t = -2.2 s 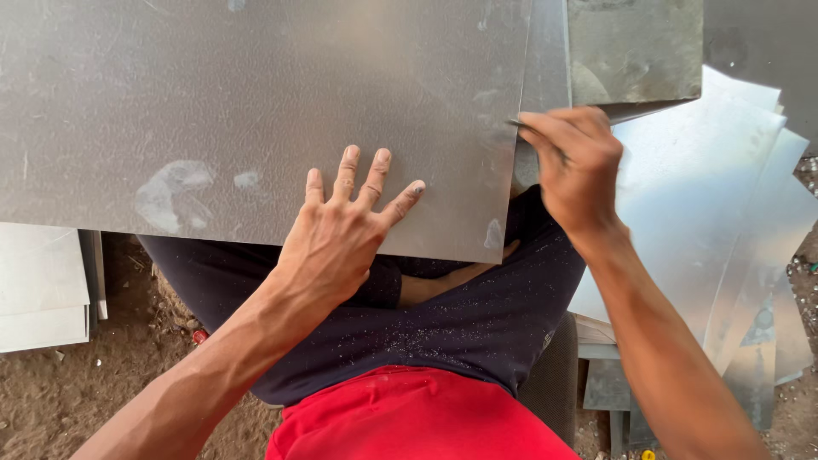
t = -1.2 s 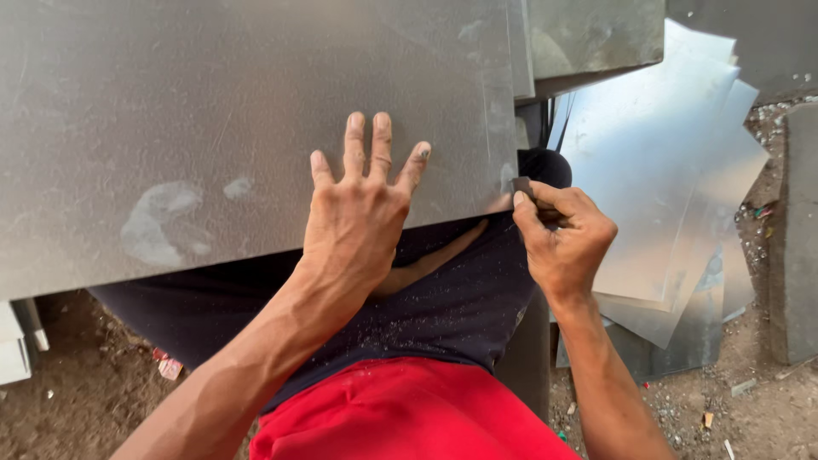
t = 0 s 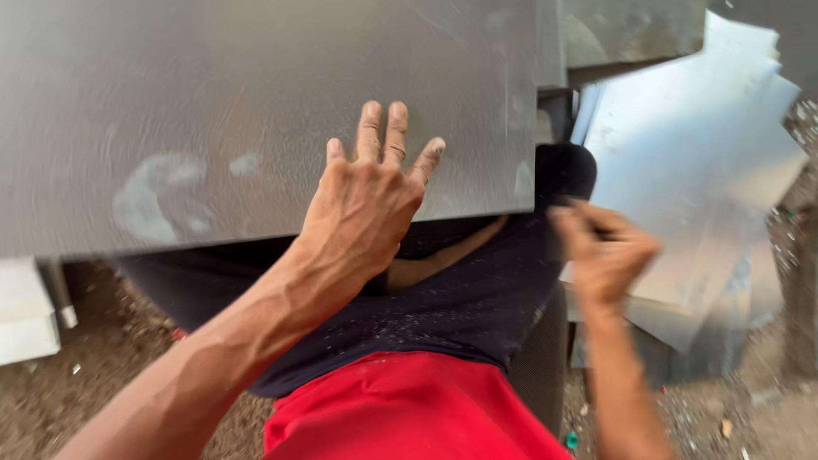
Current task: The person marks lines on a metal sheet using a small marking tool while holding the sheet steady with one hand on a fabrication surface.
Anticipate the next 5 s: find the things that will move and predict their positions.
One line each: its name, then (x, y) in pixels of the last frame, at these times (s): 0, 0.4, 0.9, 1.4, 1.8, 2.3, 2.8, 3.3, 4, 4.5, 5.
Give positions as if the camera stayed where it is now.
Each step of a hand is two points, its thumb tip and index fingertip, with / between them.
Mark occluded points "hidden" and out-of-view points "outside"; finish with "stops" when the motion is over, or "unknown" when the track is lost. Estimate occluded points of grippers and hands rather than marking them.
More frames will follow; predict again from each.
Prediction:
small dark marking tool: (561, 207) (512, 133) (529, 151) (546, 169) (441, 190) (428, 208) (416, 226) (532, 205) (507, 157) (583, 211) (650, 258)
metal sheet with pale smudges: (268, 102) (284, 85) (276, 75) (289, 99) (271, 104) (317, 107) (320, 115) (316, 117) (297, 96) (266, 99) (287, 64)
left hand: (388, 196)/(435, 138) (375, 195)/(427, 147) (364, 192)/(418, 134) (334, 251)/(361, 162) (324, 229)/(363, 168) (345, 213)/(384, 153) (390, 246)/(407, 146) (373, 226)/(406, 157) (305, 232)/(363, 173) (286, 232)/(346, 176) (241, 224)/(202, 158)
right hand: (553, 199)/(559, 195) (519, 133)/(518, 129) (508, 209)/(493, 199) (540, 170)/(537, 150) (472, 188)/(452, 186) (453, 300)/(441, 304) (432, 217)/(441, 215) (542, 220)/(536, 201) (504, 170)/(508, 159) (458, 140)/(445, 140) (477, 233)/(469, 227)

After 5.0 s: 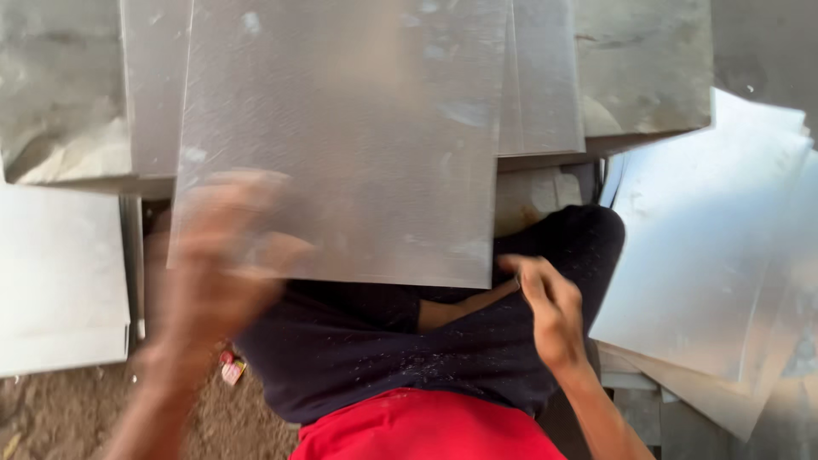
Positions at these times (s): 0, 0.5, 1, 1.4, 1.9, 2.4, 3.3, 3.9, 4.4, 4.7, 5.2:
small dark marking tool: (660, 317) (722, 365) (683, 341) (699, 330) (589, 211) (601, 237) (619, 279) (567, 270) (495, 203) (495, 166) (529, 202)
metal sheet with pale smudges: (339, 121) (543, 151) (708, 272) (705, 248) stops
metal sheet with scribed lines: (537, 77) (537, 77) (537, 77) (537, 77) (395, 137) (347, 135) (381, 139) (372, 153) (318, 169) (324, 178) (321, 161)
left hand: (288, 254)/(265, 197) (459, 323)/(442, 311) (670, 361)/(663, 350) (535, 83)/(538, 26) (376, 266)/(455, 221) (392, 250)/(457, 193) (419, 253)/(480, 187) (376, 238)/(442, 197) (387, 231)/(437, 190) (382, 230)/(431, 190) (379, 249)/(435, 209)
right hand: (493, 279)/(486, 273) (685, 355)/(718, 346) (690, 339)/(688, 329) (695, 319)/(685, 314) (583, 218)/(586, 203) (489, 360)/(464, 356) (622, 270)/(621, 257) (563, 266)/(575, 257) (518, 205)/(504, 196) (527, 185)/(508, 176) (547, 194)/(536, 182)

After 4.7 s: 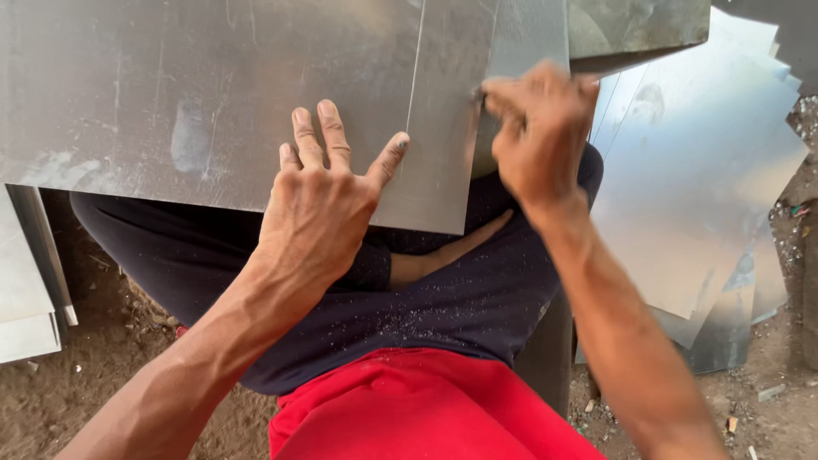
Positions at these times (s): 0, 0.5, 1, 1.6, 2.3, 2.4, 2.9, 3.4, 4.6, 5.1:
small dark marking tool: (479, 96) (520, 136) (504, 137) (486, 138) (433, 81) (429, 182) (507, 159) (576, 181) hidden hidden
metal sheet with scribed lines: (243, 96) (250, 82) (244, 98) (290, 86) (272, 122) (262, 116) (295, 111) (295, 108) (236, 112) (224, 124)
left hand: (352, 181)/(405, 129) (351, 203)/(411, 152) (346, 206)/(409, 156) (330, 204)/(367, 126) (303, 221)/(358, 165) (291, 220)/(346, 157) (344, 207)/(392, 136) (347, 197)/(398, 136) (310, 207)/(351, 148) (258, 228)/(315, 189)
right hand: (517, 117)/(494, 107) (541, 125)/(528, 111) (435, 313)/(418, 311) (485, 144)/(489, 132) (444, 90)/(446, 87) (456, 190)/(450, 182) (499, 156)/(503, 152) (574, 168)/(565, 163) (461, 198)/(434, 193) (406, 332)/(388, 327)

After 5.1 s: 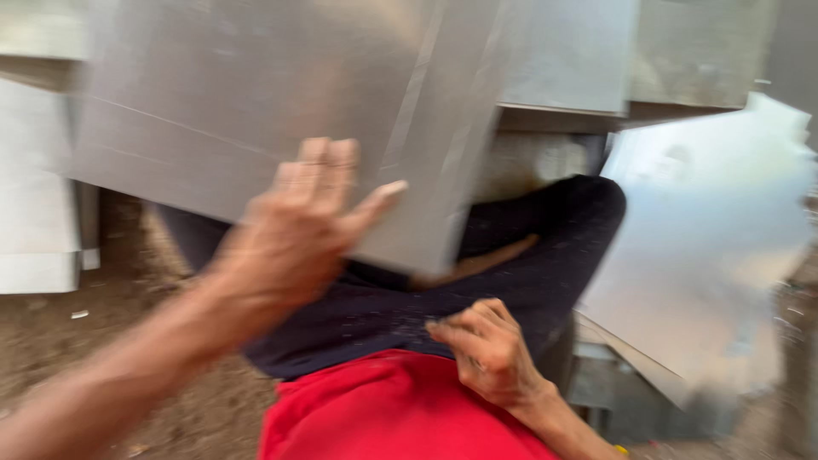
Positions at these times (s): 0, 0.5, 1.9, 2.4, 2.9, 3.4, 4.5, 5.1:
small dark marking tool: hidden (622, 172) (563, 210) (586, 233) (607, 254) hidden (592, 173) (533, 195)
metal sheet with scribed lines: (294, 102) (357, 54) (416, 87) (419, 95) (398, 91) (374, 97) (390, 126) (378, 117)
left hand: (321, 209)/(383, 181) (444, 153)/(516, 100) (476, 203)/(554, 156) (464, 220)/(538, 157) (434, 187)/(512, 150) (439, 187)/(500, 151) (403, 188)/(466, 143) (410, 209)/(461, 147)
right hand: (450, 334)/(432, 327) (625, 183)/(635, 165) (567, 214)/(572, 216) (674, 254)/(655, 253) (617, 231)/(615, 249) (593, 188)/(586, 184) (577, 176)/(587, 160) (500, 294)/(491, 295)

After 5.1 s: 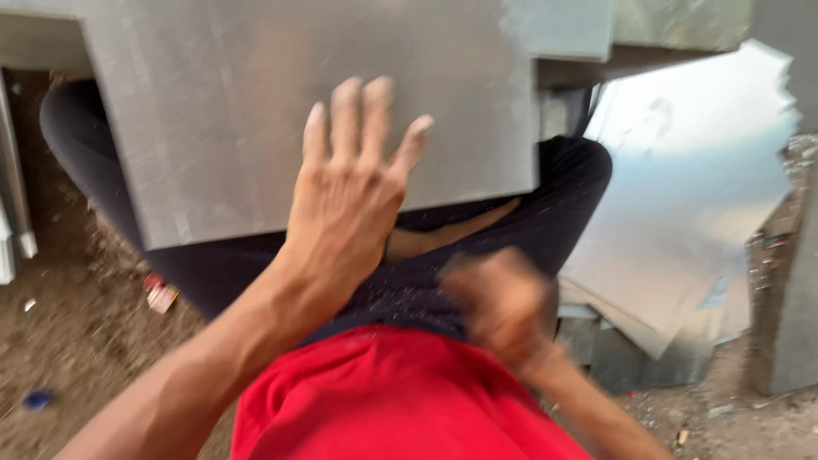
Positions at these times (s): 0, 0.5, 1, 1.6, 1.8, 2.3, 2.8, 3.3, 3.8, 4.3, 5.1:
small dark marking tool: (499, 166) (452, 186) (579, 175) (638, 201) (571, 189) (541, 219) (500, 101) (540, 168) (575, 226) outside (667, 295)
metal sheet with scribed lines: (320, 83) (336, 82) (340, 83) (340, 73) (335, 79) (316, 77) (285, 79) (255, 20) outside (718, 141) (717, 205)
left hand: (366, 188)/(418, 115) (420, 188)/(446, 110) (392, 179)/(444, 113) (387, 182)/(443, 119) (387, 178)/(438, 118) (360, 165)/(417, 117) (303, 172)/(370, 141) (288, 152)/(360, 110) (211, 158)/(129, 103) (616, 301)/(594, 285) (624, 20)/outside
right hand: (469, 274)/(459, 276) (482, 191)/(493, 186) (584, 185)/(587, 176) (640, 183)/(637, 177) (572, 196)/(575, 183) (539, 197)/(549, 187) (524, 91)/(508, 90) (522, 137)/(506, 138) (530, 226)/(546, 240) outside (667, 281)/(649, 272)

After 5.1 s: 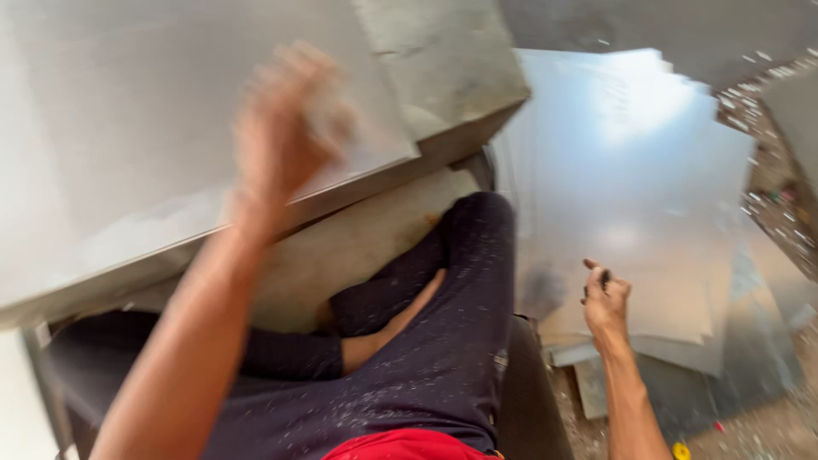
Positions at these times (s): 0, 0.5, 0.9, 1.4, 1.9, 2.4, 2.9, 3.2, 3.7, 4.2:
small dark marking tool: (605, 279) (418, 201) (366, 264) (375, 322) (327, 261) (424, 237) (455, 238) (355, 185) (354, 162) (415, 247)
plain grey metal sheet: (173, 121) (75, 198) (20, 198) (68, 207) (105, 214) (96, 220) (63, 235) (37, 232) (46, 249) (75, 275)
left hand: (335, 114)/(333, 74) (274, 293)/(297, 222) (256, 271)/(295, 215) (281, 268)/(309, 205) (288, 264)/(317, 203) (276, 263)/(310, 210) (241, 280)/(288, 226) (242, 266)/(273, 219) (252, 264)/(279, 216) (91, 372)/(161, 309)
right hand: (594, 265)/(582, 263) (405, 205)/(404, 191) (397, 258)/(372, 259) (404, 316)/(384, 316) (349, 259)/(355, 258) (422, 243)/(428, 228) (445, 233)/(453, 221) (361, 186)/(360, 179) (375, 169)/(363, 175) (409, 227)/(399, 225)

